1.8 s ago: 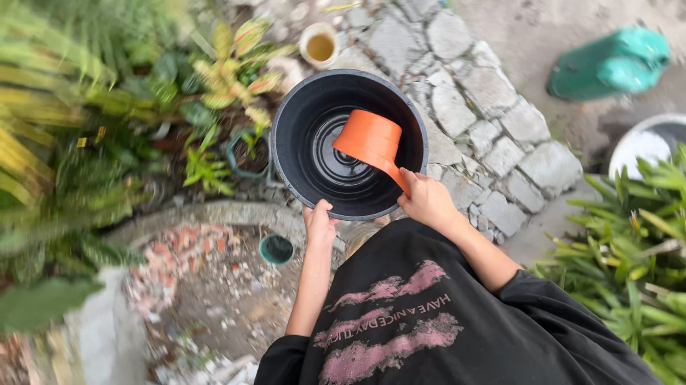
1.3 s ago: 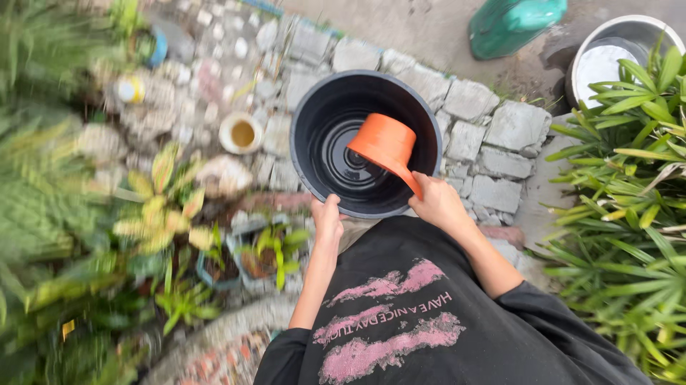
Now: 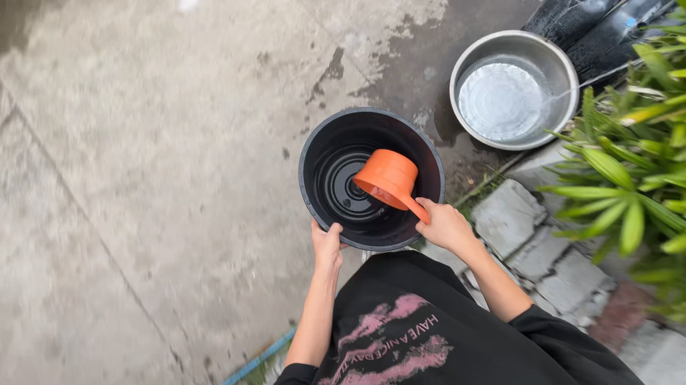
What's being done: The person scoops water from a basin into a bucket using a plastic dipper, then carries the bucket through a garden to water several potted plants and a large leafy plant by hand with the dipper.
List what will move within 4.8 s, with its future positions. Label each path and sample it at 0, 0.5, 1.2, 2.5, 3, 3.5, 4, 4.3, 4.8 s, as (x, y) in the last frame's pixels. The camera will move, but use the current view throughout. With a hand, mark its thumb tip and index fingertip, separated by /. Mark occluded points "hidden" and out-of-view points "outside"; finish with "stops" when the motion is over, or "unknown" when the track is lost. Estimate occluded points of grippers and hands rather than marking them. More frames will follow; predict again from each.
black plastic bucket: (371, 179) (360, 48) outside (475, 4) stops
orange plastic dipper: (388, 181) (371, 49) outside (514, 76) (512, 21) (513, 15) (518, 110) (506, 73) (505, 29)
left hand: (338, 226)/(325, 209) (323, 73)/(318, 66) outside (455, 3)/outside (488, 21)/(489, 28) (478, 27)/(478, 29) (477, 32)/(484, 24) (479, 27)/(486, 19) (486, 19)/(490, 13)
right hand: (420, 224)/(417, 195) (380, 93)/(387, 79) (457, 17)/(471, 16) (498, 83)/(500, 84) (485, 40)/(498, 40) (480, 45)/(497, 37) (492, 104)/(487, 109) (492, 77)/(495, 77) (478, 48)/(493, 47)

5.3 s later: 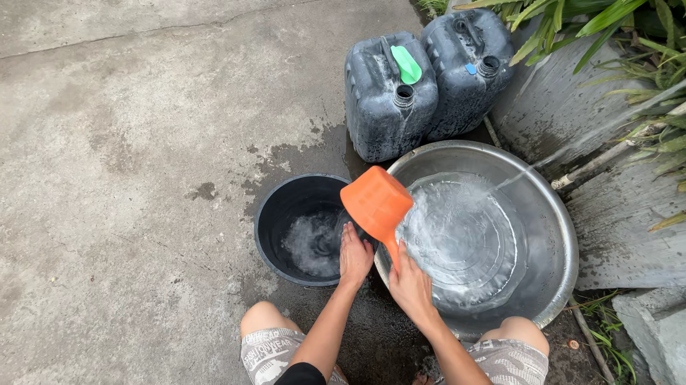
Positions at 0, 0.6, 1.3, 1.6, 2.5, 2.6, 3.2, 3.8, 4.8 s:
orange plastic dipper: (377, 204) (495, 234) (423, 214) (405, 204) (488, 237) (447, 236) (414, 211) (382, 197) (419, 232)
right hand: (396, 269)/(405, 239) (466, 261)/(470, 250) (435, 272)/(432, 249) (409, 264)/(413, 232) (456, 260)/(468, 255) (431, 261)/(436, 250) (425, 265)/(424, 241) (401, 263)/(406, 228) (423, 262)/(423, 262)

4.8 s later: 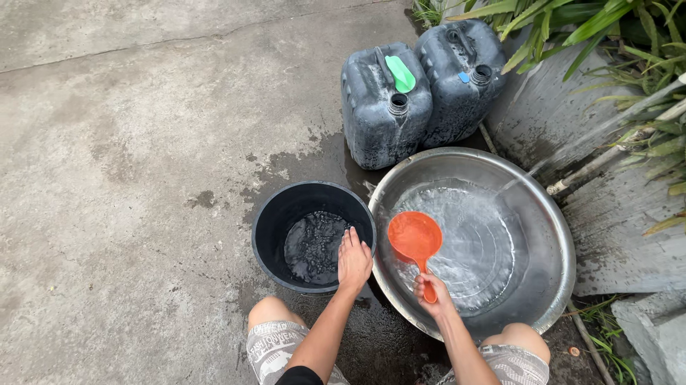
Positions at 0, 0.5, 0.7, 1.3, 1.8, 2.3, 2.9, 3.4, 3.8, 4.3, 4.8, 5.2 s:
orange plastic dipper: (415, 238) (398, 212) (386, 207) (502, 228) (419, 244) (397, 214) (374, 212) (487, 233) (405, 231) (401, 206) (362, 214) (479, 214)
right hand: (420, 269)/(420, 269) (399, 271)/(410, 240) (392, 274)/(401, 242) (469, 262)/(487, 252) (421, 266)/(420, 266) (405, 270)/(411, 242) (398, 275)/(402, 245) (461, 262)/(486, 247) (410, 258)/(410, 248) (412, 259)/(414, 231) (390, 276)/(392, 239) (464, 255)/(474, 242)

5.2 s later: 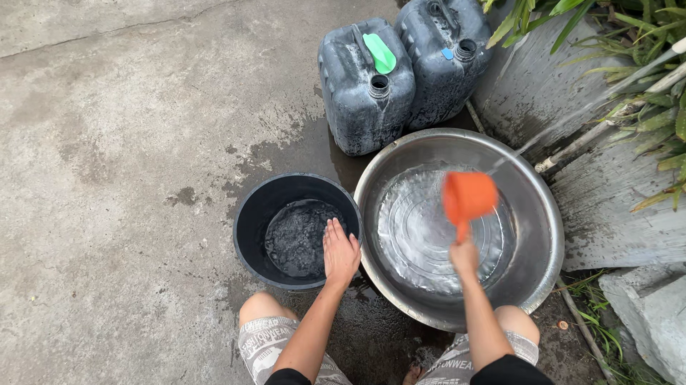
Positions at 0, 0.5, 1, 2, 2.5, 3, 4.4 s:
orange plastic dipper: (468, 199) (426, 203) (394, 229) (396, 183) (452, 242) (397, 219) (485, 222)
right hand: (453, 242)/(463, 227) (422, 237)/(427, 216) (408, 268)/(404, 256) (412, 245)/(420, 218) (431, 271)/(441, 257) (406, 259)/(404, 252) (458, 247)/(476, 240)

